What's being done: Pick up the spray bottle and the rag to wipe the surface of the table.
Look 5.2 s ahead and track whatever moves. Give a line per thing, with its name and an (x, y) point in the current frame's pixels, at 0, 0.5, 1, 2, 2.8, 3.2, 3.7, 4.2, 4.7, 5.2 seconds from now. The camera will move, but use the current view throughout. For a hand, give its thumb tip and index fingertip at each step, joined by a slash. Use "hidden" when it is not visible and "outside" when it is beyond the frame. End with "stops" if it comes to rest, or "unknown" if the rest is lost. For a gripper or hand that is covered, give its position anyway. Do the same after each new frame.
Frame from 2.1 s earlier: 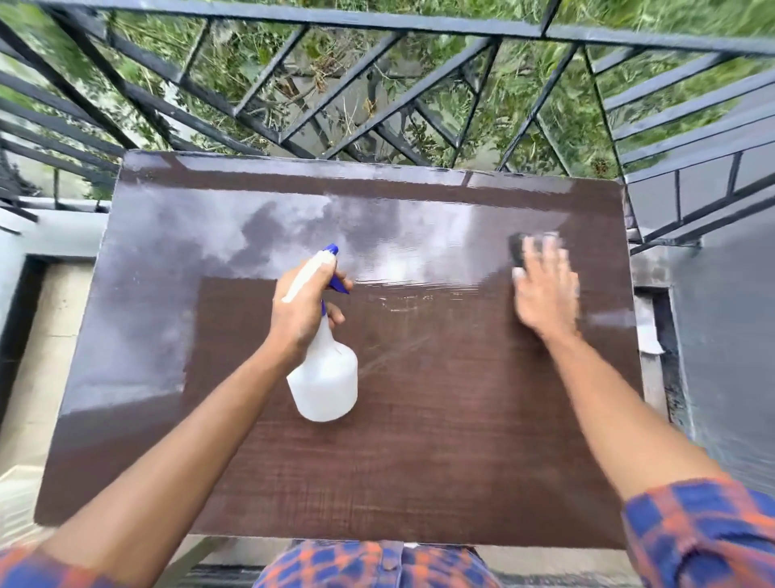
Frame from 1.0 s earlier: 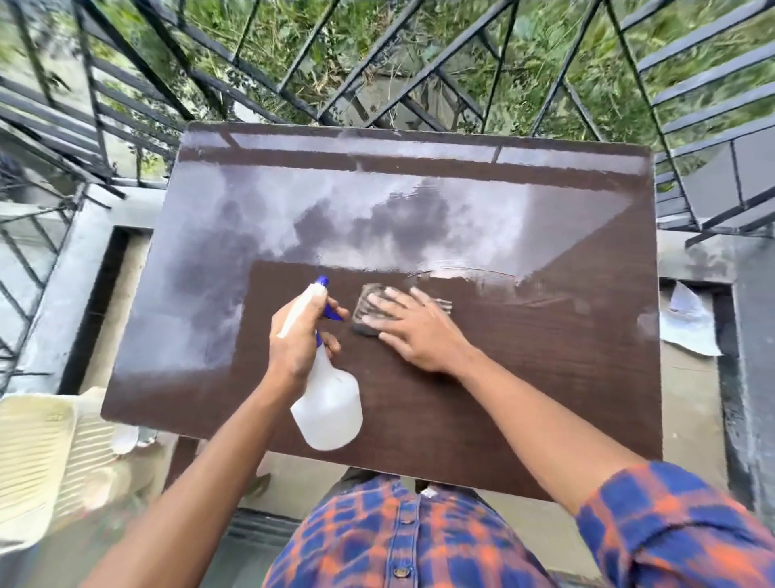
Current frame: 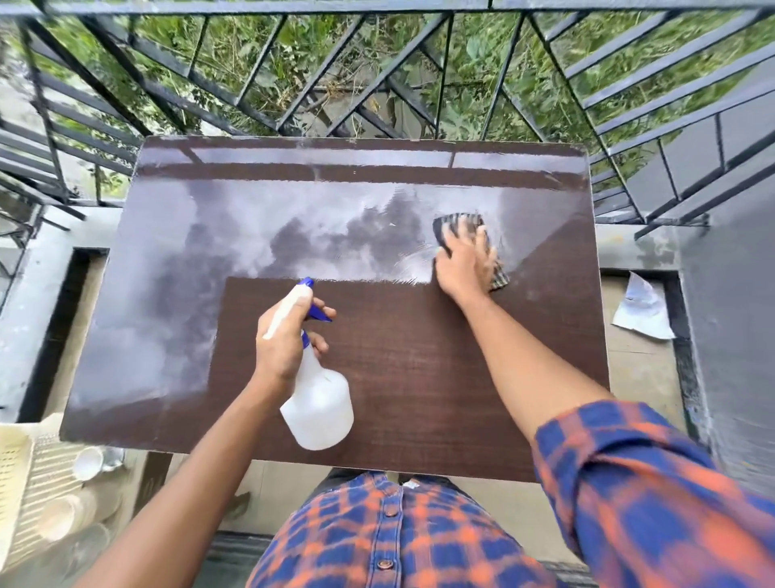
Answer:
white spray bottle with blue trigger: (312, 378) (356, 364) (390, 360) (412, 259) (239, 211) (135, 235) (114, 260) (187, 261) (260, 287) (188, 315)
dark striped rag: (467, 242) (543, 269) (490, 330) (591, 211) (355, 139) (202, 135) (142, 189) (309, 183) (462, 230) (349, 235)
left hand: (306, 289)/(323, 311) (359, 276)/(372, 299) (400, 276)/(411, 299) (430, 175)/(438, 202) (233, 132)/(245, 152) (112, 162)/(128, 178) (85, 190)/(104, 199) (179, 179)/(193, 197) (273, 198)/(285, 220) (187, 226)/(204, 245)
right hand: (440, 252)/(442, 227) (531, 292)/(532, 263) (484, 368)/(477, 335) (557, 226)/(584, 202) (325, 154)/(338, 129) (179, 160)/(183, 131) (132, 216)/(121, 192) (297, 209)/(301, 178) (431, 245)/(457, 218) (316, 257)/(339, 224)

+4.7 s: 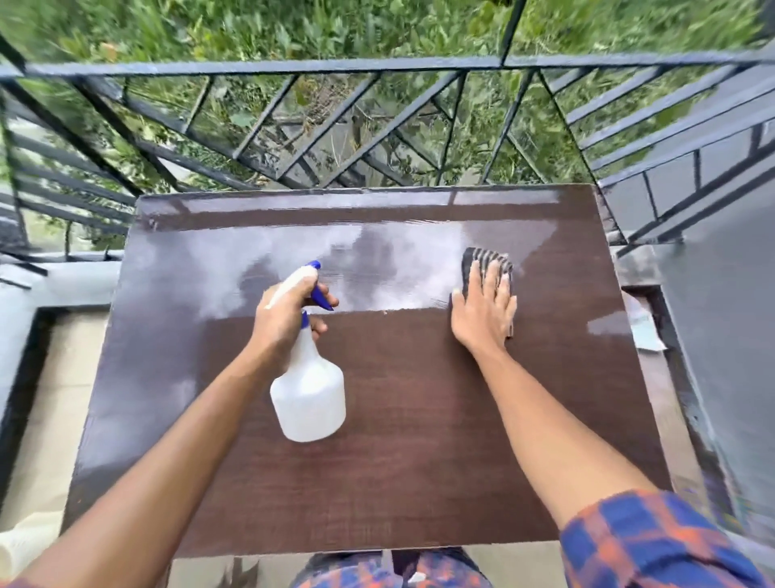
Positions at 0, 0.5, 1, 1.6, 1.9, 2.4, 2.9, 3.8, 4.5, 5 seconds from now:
white spray bottle with blue trigger: (306, 369) (224, 408) (49, 421) (85, 430) (135, 449) (126, 544) outside outside outside outside
dark striped rag: (488, 276) (374, 290) (179, 292) (181, 342) (358, 325) (395, 366) (138, 391) (329, 457) (89, 532) (397, 515)
left hand: (314, 269)/(328, 291) (216, 306)/(237, 326) (24, 324)/(59, 342) (77, 335)/(95, 351) (132, 345)/(152, 365) (100, 437)/(123, 452) outside (26, 502)/(46, 517) outside/(6, 570) (82, 502)/(95, 517)
right hand: (459, 294)/(481, 264) (340, 315)/(362, 279) (152, 329)/(161, 291) (182, 380)/(169, 350) (345, 356)/(354, 321) (357, 389)/(383, 358) (121, 436)/(119, 393) (293, 486)/(322, 452) (91, 584)/(62, 559) (375, 567)/(394, 517)

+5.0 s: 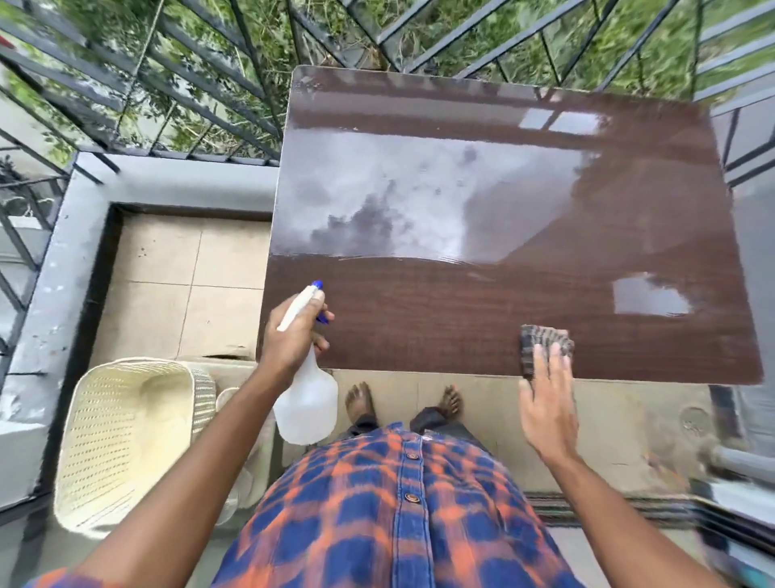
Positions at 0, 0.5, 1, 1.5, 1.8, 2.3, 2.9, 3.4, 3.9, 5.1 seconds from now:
white spray bottle with blue trigger: (306, 376) (393, 358) (534, 343) (589, 321) (584, 306) (565, 263) (553, 245) (584, 225) (638, 192) (687, 242)
dark striped rag: (546, 349) (499, 329) (661, 309) (657, 267) (585, 253) (692, 265) (680, 194) (597, 191) (699, 190) (746, 304)
left hand: (318, 293)/(325, 309) (416, 278)/(418, 300) (546, 266)/(548, 288) (606, 245)/(607, 265) (600, 230)/(600, 254) (574, 189)/(578, 209) (564, 172)/(561, 196) (587, 158)/(592, 178) (648, 126)/(642, 148) (709, 175)/(699, 200)
right hand: (527, 386)/(540, 353) (477, 368)/(484, 334) (642, 335)/(655, 307) (629, 282)/(643, 258) (571, 284)/(569, 253) (656, 288)/(679, 266) (660, 212)/(672, 190) (588, 218)/(582, 192) (674, 209)/(685, 187) (742, 331)/(742, 304)

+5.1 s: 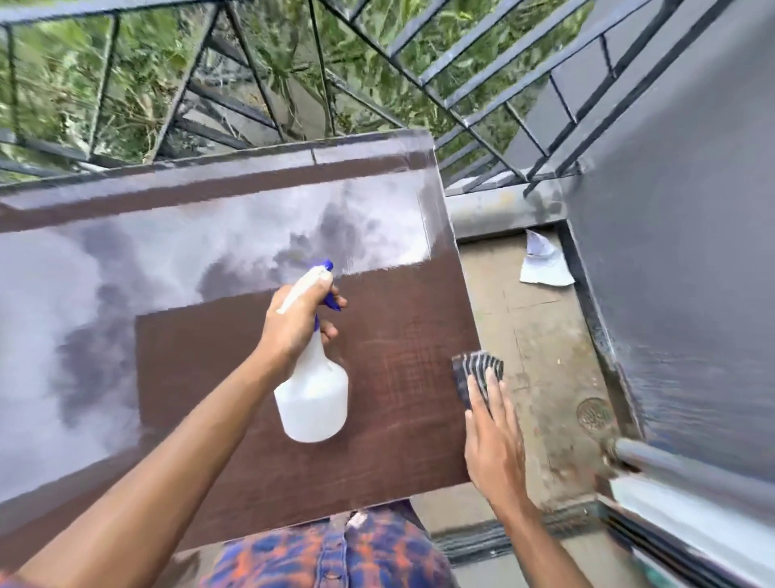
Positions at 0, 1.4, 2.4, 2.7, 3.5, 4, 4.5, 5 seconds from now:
white spray bottle with blue trigger: (312, 369) outside outside outside outside outside outside outside
dark striped rag: (478, 377) (303, 329) (152, 454) (207, 562) (210, 521) (227, 580) outside (284, 465)
left hand: (328, 274)/(338, 300) outside/(18, 517) outside/(19, 539) outside/(12, 559) outside/(6, 564) (2, 542)/(36, 541) (31, 527)/(63, 532) (29, 532)/(57, 542)
right hand: (474, 413)/(474, 377) (305, 363)/(300, 326) (192, 481)/(154, 473) (240, 573)/(209, 582) (246, 530)/(212, 517) (265, 579)/(230, 571) outside/(196, 583) (300, 495)/(289, 464)

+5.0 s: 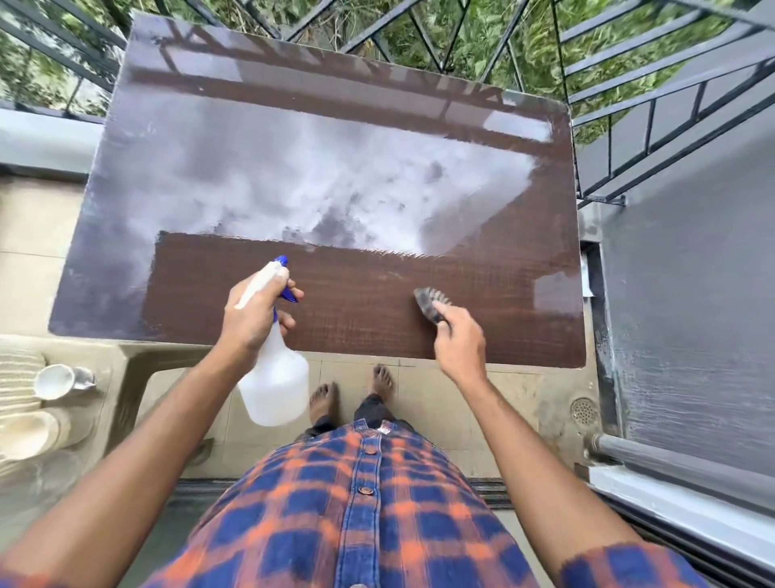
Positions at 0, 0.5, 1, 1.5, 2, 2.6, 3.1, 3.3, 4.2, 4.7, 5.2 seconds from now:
white spray bottle with blue trigger: (274, 355) (274, 354) (262, 345) (259, 340) (259, 338) (325, 311) (387, 296) (380, 301) (342, 307) (421, 213) (435, 155)
dark striped rag: (434, 306) (448, 275) (396, 258) (385, 266) (295, 301) (335, 218) (579, 279) (556, 332) (553, 324) (570, 215) (561, 113)
left hand: (282, 271)/(292, 289) (284, 269)/(294, 286) (266, 261)/(278, 277) (248, 256)/(261, 269) (235, 255)/(252, 267) (328, 232)/(335, 250) (409, 226)/(410, 244) (407, 234)/(408, 252) (372, 234)/(374, 254) (440, 144)/(441, 165) (445, 87)/(451, 104)
right hand: (445, 329)/(435, 307) (456, 299)/(452, 270) (395, 296)/(386, 267) (407, 302)/(389, 278) (324, 333)/(295, 322) (348, 250)/(329, 230) (567, 306)/(571, 286) (525, 359)/(536, 338) (543, 353)/(549, 331) (557, 233)/(570, 210) (543, 123)/(562, 103)

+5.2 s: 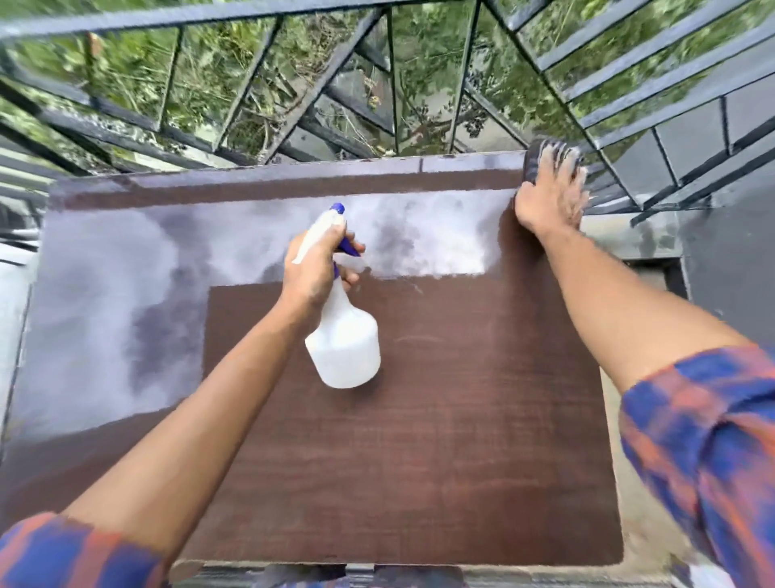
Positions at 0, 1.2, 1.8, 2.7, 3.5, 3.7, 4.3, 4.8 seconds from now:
white spray bottle with blue trigger: (340, 315) outside outside outside outside outside outside (40, 573)
dark striped rag: (553, 167) (40, 245) (255, 274) (167, 313) (97, 390) (50, 526) (151, 372) (340, 457)
left hand: (340, 222)/(353, 241) outside outside outside outside outside outside (36, 470)/(61, 482)
right hand: (528, 187)/(554, 152) (44, 273)/(22, 249) (235, 296)/(257, 267) (160, 341)/(164, 305) (114, 420)/(90, 390) (80, 544)/(36, 542) (172, 401)/(140, 372) (346, 505)/(335, 464)

